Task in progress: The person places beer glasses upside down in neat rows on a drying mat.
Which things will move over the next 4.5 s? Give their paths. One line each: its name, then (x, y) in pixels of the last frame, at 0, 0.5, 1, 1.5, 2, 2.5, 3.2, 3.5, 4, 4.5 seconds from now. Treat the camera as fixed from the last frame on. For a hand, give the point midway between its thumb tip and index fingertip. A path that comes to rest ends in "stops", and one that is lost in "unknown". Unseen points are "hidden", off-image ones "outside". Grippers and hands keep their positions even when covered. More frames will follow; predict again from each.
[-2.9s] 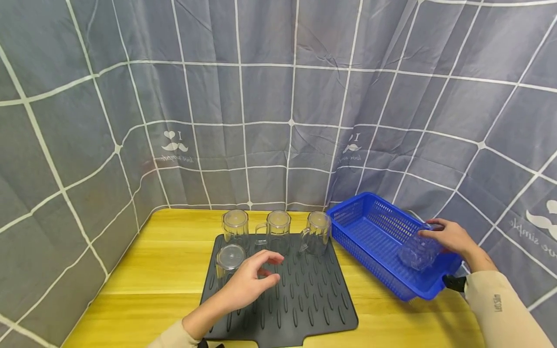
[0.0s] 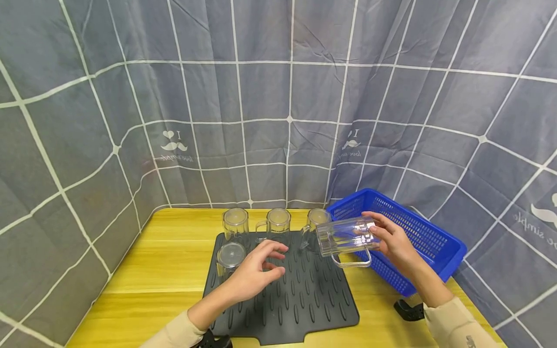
clear beer glass with handle: (347, 236) (336, 244) (325, 248) (316, 251) (311, 254) (307, 254) (301, 256) (294, 261) (286, 265) (285, 265)
left hand: (285, 260) (288, 253) (289, 252) (289, 252) (287, 251) (286, 248) (288, 243) (290, 249) stops
right hand: (364, 221) (351, 228) (342, 233) (333, 239) (327, 241) (324, 244) (322, 250) (323, 253) (325, 254) (327, 256)

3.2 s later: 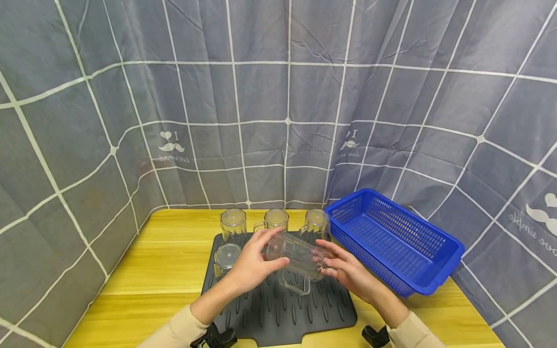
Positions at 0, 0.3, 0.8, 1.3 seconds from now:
clear beer glass with handle: (298, 256) (290, 261) (283, 265) (282, 265)

